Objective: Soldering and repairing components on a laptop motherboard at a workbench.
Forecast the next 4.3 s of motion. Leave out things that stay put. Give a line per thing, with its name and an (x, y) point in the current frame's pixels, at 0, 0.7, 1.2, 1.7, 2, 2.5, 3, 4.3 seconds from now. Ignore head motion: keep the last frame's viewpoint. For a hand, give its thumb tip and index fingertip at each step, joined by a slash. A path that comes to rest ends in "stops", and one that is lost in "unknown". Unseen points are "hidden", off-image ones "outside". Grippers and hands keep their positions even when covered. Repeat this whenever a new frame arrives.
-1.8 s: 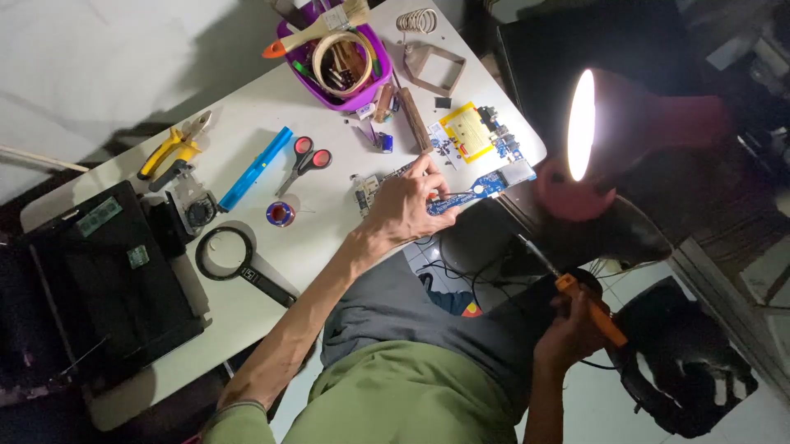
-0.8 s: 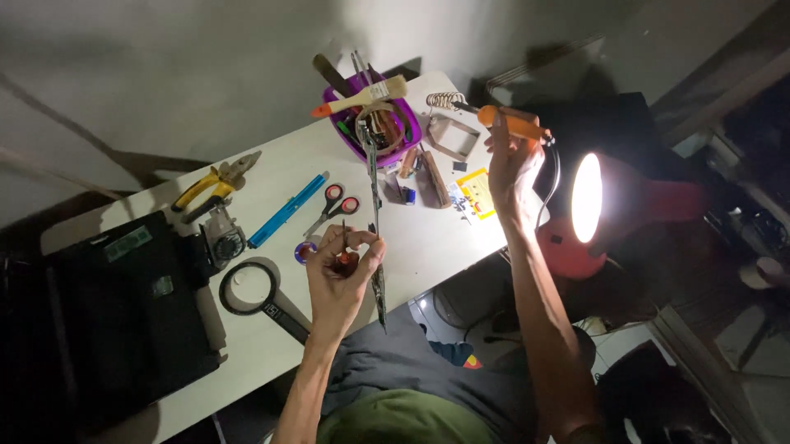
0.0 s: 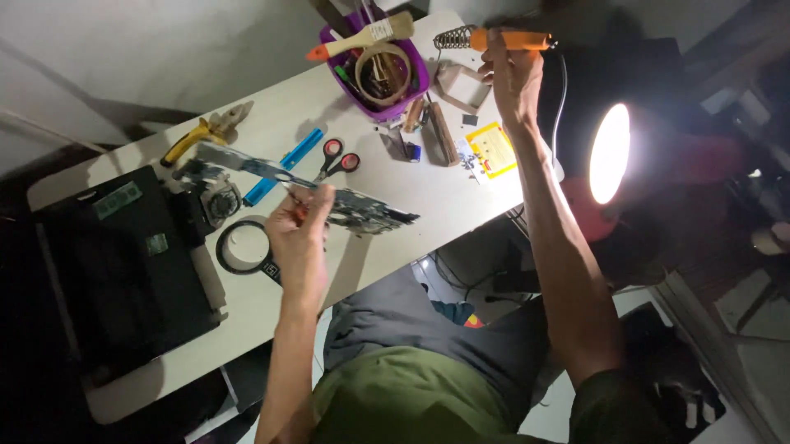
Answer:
orange soldering iron: (500, 39) (492, 62) (492, 64) (492, 64) (492, 64) (492, 64) (492, 64) hidden
blue laptop motherboard: (309, 192) (228, 182) (226, 189) (260, 215) (304, 224) (376, 210) (385, 207) (385, 207)
small orange screwdriver: (300, 211) hidden hidden hidden hidden (339, 221) (347, 230) (349, 239)
left hand: (324, 189)/(309, 223) (190, 183)/(216, 197) (185, 186)/(207, 187) (221, 205)/(242, 217) (288, 207)/(301, 225) (362, 192)/(366, 202) (360, 215)/(369, 202) (357, 223)/(362, 204)
right hand: (495, 34)/(486, 51) (476, 64)/(480, 54) (380, 191)/(373, 174) (337, 201)/(341, 194) (362, 166)/(362, 159) (434, 213)/(432, 207) (434, 184)/(432, 180) (440, 251)/(454, 231)

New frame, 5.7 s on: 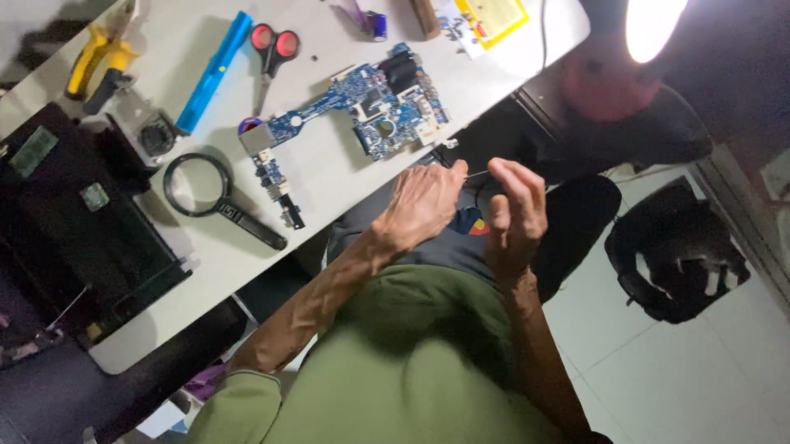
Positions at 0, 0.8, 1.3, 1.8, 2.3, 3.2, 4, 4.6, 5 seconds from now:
blue laptop motherboard: (360, 109) (360, 109) (360, 109) (359, 103) (366, 103) (370, 104) (380, 110) stops
small orange screwdriver: (464, 178) (485, 183) (464, 196) (300, 112) (295, 106) (293, 110) (259, 120) (235, 127) (279, 81)
left hand: (450, 186)/(456, 186) (466, 197)/(471, 208) (448, 205)/(453, 218) (334, 136)/(321, 108) (320, 124)/(309, 110) (330, 122)/(312, 108) (272, 118)/(238, 127) (261, 109)/(245, 101) (282, 96)/(283, 75)
right hand: (501, 200)/(496, 161) (471, 223)/(479, 183) (469, 232)/(467, 196) (454, 160)/(469, 139) (451, 142)/(458, 132) (461, 142)/(468, 129) (458, 127)/(448, 141) (447, 133)/(444, 149) (449, 149)/(448, 156)

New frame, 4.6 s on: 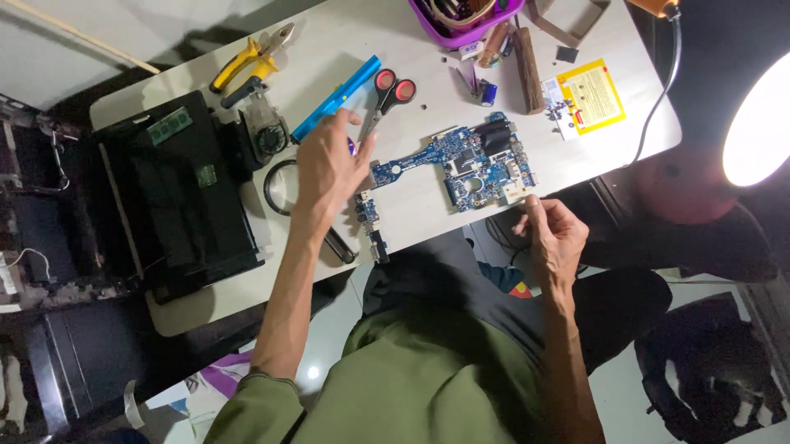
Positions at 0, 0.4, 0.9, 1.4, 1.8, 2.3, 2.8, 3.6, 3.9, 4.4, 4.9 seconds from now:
small orange screwdriver: (351, 147) (396, 118) (392, 121) (388, 125) stops
left hand: (369, 136)/(357, 126) (388, 129)/(393, 112) (410, 114)/(420, 102) (423, 102)/(418, 103) (458, 135)/(456, 135) (476, 161)/(473, 160) (480, 169)/(481, 167) (478, 177)/(484, 174) stops
right hand: (529, 197)/(521, 211) (526, 211)/(522, 218) (540, 233)/(535, 239) (546, 246)/(540, 255) (549, 240)/(545, 245) (541, 219)/(539, 216) (544, 219)/(542, 218) (542, 210)/(546, 201) (533, 205)/(537, 194) stops

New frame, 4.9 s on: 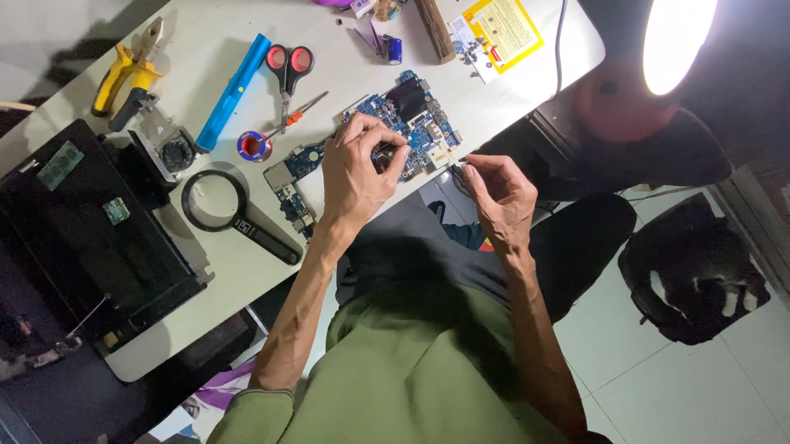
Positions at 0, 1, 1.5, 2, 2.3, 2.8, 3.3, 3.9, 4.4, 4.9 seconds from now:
left hand: (404, 150)/(402, 147) (400, 151)/(400, 146) (384, 137)/(384, 136) (403, 151)/(400, 145) (406, 149)/(405, 145) stops
right hand: (463, 168)/(466, 157) (463, 169)/(465, 155) (463, 171)/(467, 155) (469, 170)/(470, 158) (470, 172)/(472, 162) (473, 174)/(475, 163) stops

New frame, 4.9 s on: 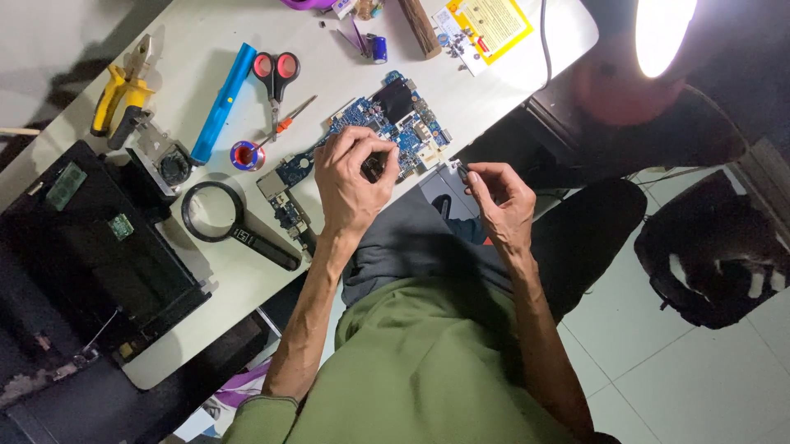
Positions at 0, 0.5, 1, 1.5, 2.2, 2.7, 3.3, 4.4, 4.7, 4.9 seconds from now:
left hand: (393, 151)/(394, 150) (393, 152)/(394, 147) (394, 149)/(393, 147) (386, 152)/(390, 146) (393, 157)/(396, 151) (393, 156)/(395, 147) (393, 154)/(393, 150) (393, 153)/(389, 152) (390, 153)/(387, 151) (354, 135)/(356, 136)

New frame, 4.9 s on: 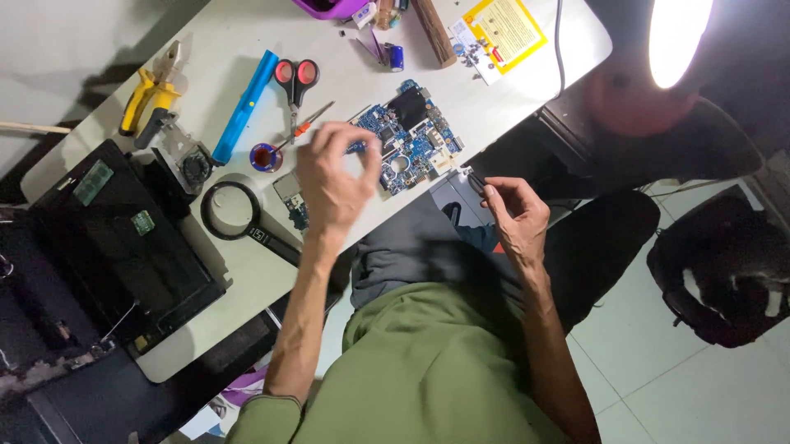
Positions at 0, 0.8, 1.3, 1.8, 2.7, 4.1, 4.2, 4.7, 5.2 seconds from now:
small orange screwdriver: (301, 128) (353, 122) (392, 165) (387, 153) (355, 131) (368, 134) (366, 133) (336, 132) (337, 130)
left hand: (371, 140)/(372, 141) (358, 122)/(358, 120) (386, 161)/(385, 148) (396, 164)/(392, 145) (368, 140)/(361, 123) (380, 142)/(372, 124) (378, 142)/(371, 124) (349, 141)/(339, 120) (349, 140)/(342, 121)
right hand: (486, 189)/(487, 180) (494, 176)/(495, 167) (417, 195)/(416, 186) (418, 181)/(415, 172) (429, 155)/(425, 144) (417, 160)/(411, 148) stops

